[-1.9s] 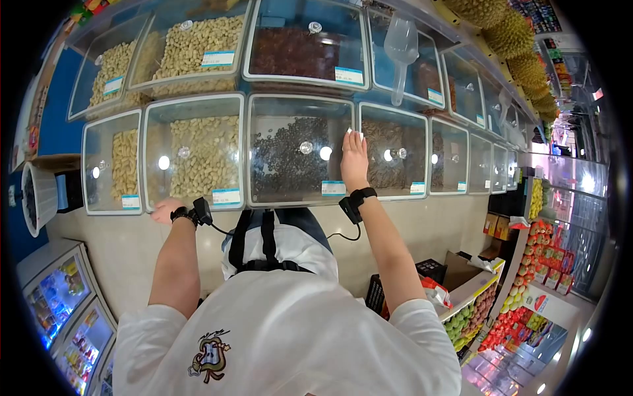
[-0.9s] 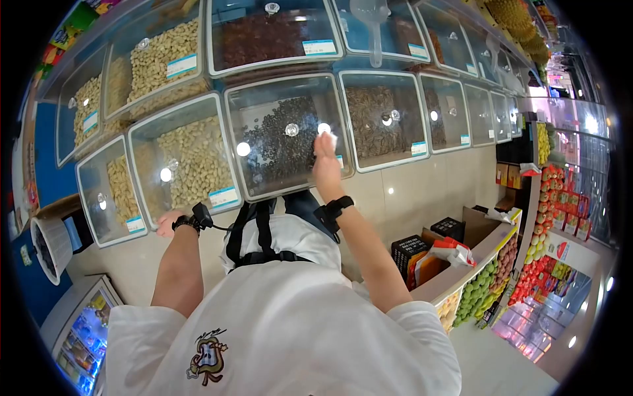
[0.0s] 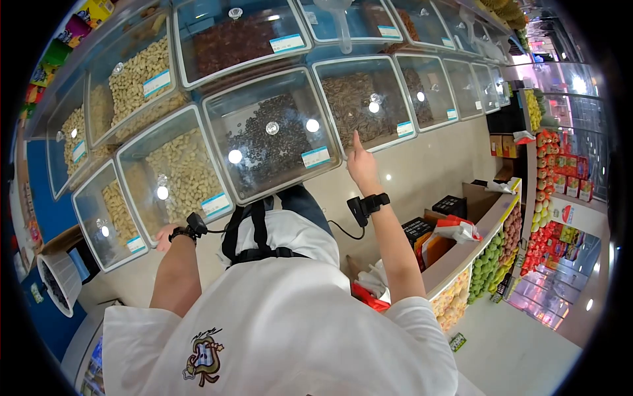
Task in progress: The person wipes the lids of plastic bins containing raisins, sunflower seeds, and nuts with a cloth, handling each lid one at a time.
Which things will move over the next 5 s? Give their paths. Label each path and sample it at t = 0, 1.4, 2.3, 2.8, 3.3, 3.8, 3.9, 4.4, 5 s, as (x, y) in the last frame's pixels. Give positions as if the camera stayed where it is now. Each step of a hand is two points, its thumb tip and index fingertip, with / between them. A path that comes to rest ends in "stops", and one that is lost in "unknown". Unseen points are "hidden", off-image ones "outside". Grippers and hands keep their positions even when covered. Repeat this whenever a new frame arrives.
white wiping cloth: hidden (345, 158) (321, 133) (287, 140) (267, 170) (263, 178) (266, 178) (264, 169) (386, 202)
right hand: (353, 153)/(357, 133) (346, 160)/(347, 141) (317, 146)/(314, 132) (286, 155)/(281, 140) (268, 185)/(262, 170) (271, 186)/(264, 179) (272, 185)/(266, 178) (270, 183)/(263, 175) (385, 202)/(386, 197)

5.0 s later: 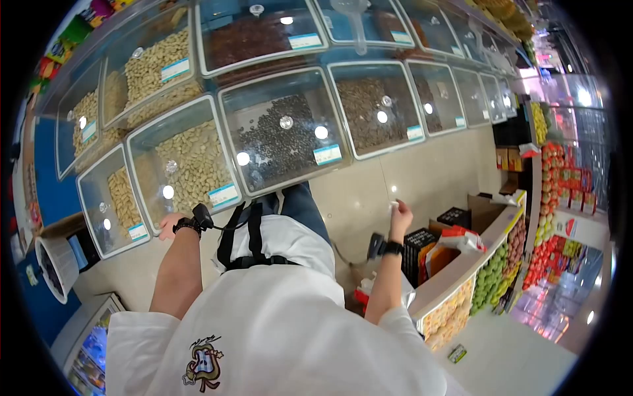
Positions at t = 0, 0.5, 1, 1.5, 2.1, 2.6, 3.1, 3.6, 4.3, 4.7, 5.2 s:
white wiping cloth: (395, 205) (435, 210) (393, 207) (337, 159) (311, 167) (290, 181) (278, 180) (290, 155) (383, 177) (314, 115) (335, 135)
left hand: (162, 223)/(167, 231) (167, 220)/(167, 227) (167, 221)/(167, 231) (166, 224)/(168, 234) (164, 226)/(167, 234) (163, 224)/(166, 232) (181, 230)/(173, 224) (171, 214)/(169, 222) (163, 222)/(166, 232) stops
right hand: (393, 204)/(395, 200) (435, 212)/(433, 211) (391, 203)/(393, 205) (339, 166)/(337, 164) (314, 169)/(309, 168) (293, 178)/(288, 174) (281, 177)/(276, 175) (291, 157)/(290, 152) (393, 179)/(393, 173) (327, 117)/(324, 111) (344, 142)/(340, 133)

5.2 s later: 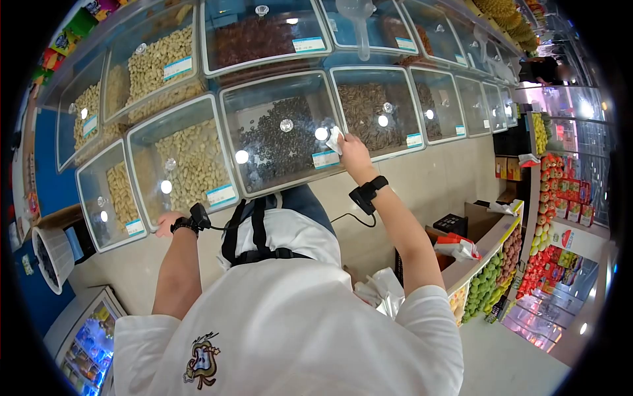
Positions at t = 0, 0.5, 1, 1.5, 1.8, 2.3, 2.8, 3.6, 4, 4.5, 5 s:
white wiping cloth: (334, 140) (336, 162) (320, 164) (261, 185) (249, 191) (299, 144) (403, 235) (411, 153) (453, 105) (406, 68) (395, 71)
left hand: (161, 220)/(164, 229) (161, 221)/(164, 230) (159, 221)/(164, 227) (159, 221)/(163, 229) (160, 221)/(163, 229) (179, 229)/(173, 224) (176, 234)/(172, 227) (165, 215)/(166, 224) (219, 193)/(202, 191) (379, 158)/(363, 122) (373, 158)/(358, 115)
right hand: (344, 147)/(340, 138) (339, 165)/(344, 169) (322, 168)/(327, 171) (265, 187)/(270, 184) (255, 190)/(259, 187) (304, 151)/(309, 146) (408, 244)/(408, 241) (412, 161)/(411, 153) (452, 110)/(451, 110) (404, 76)/(403, 66) (389, 81)/(392, 66)

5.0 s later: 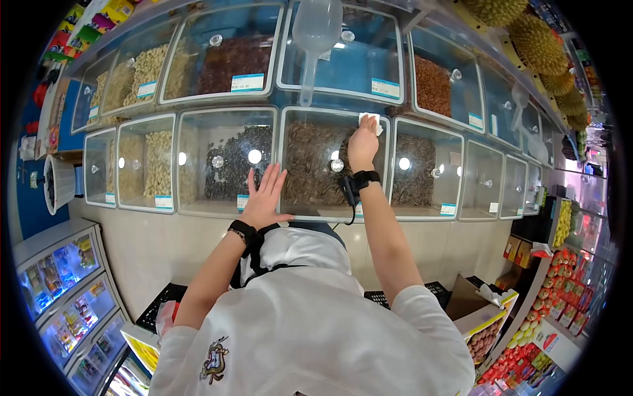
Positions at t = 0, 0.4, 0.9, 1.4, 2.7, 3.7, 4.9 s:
white wiping cloth: (370, 122) (310, 115) (293, 119) (332, 115) (329, 127) (354, 134) (307, 140)
left hand: (291, 219)/(283, 170) (290, 221)/(281, 176) (288, 227)/(271, 190) (289, 226)/(269, 191) (280, 216)/(260, 184) (284, 212)/(267, 186) unknown
right hand: (357, 132)/(367, 115) (305, 131)/(307, 113) (288, 138)/(283, 122) (336, 132)/(326, 121) (321, 144)/(324, 125) (360, 152)/(347, 142) (298, 158)/(300, 140)

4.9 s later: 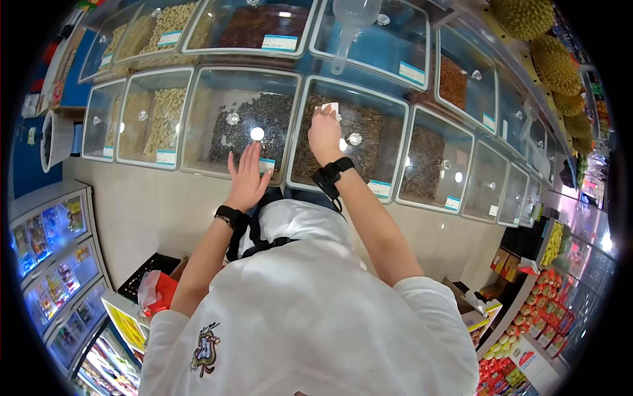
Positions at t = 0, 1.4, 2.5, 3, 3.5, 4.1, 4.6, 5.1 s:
white wiping cloth: (329, 110) (358, 148) (391, 152) (366, 158) (318, 129) (371, 151) (395, 150) (372, 167)
right hand: (317, 126)/(322, 109) (361, 169)/(353, 155) (381, 168)/(382, 153) (352, 171)/(357, 155) (309, 149)/(308, 131) (369, 172)/(363, 158) (388, 168)/(386, 152) (356, 177)/(364, 164)

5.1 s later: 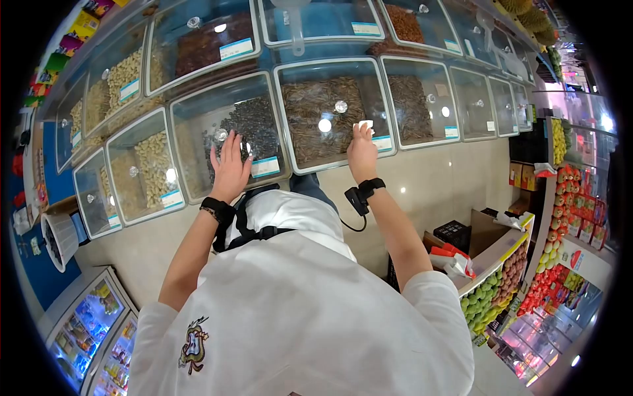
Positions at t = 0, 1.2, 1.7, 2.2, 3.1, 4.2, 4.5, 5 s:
white wiping cloth: (366, 126) (329, 138) (324, 142) (332, 128) (422, 186) (426, 175) (354, 124) (314, 132)
left hand: (249, 159)/(238, 137) (244, 174)/(229, 151) (240, 177)/(228, 154) (230, 183)/(220, 160) (297, 172)/(293, 148) (307, 182)/(296, 161) (298, 192)/(283, 173) (288, 195)/(270, 179)
right hand: (355, 141)/(357, 126) (334, 153)/(325, 140) (332, 149)/(329, 142) (336, 128)/(338, 124) (427, 193)/(427, 180) (426, 182)/(425, 183) (361, 133)/(360, 121) (324, 144)/(316, 134)

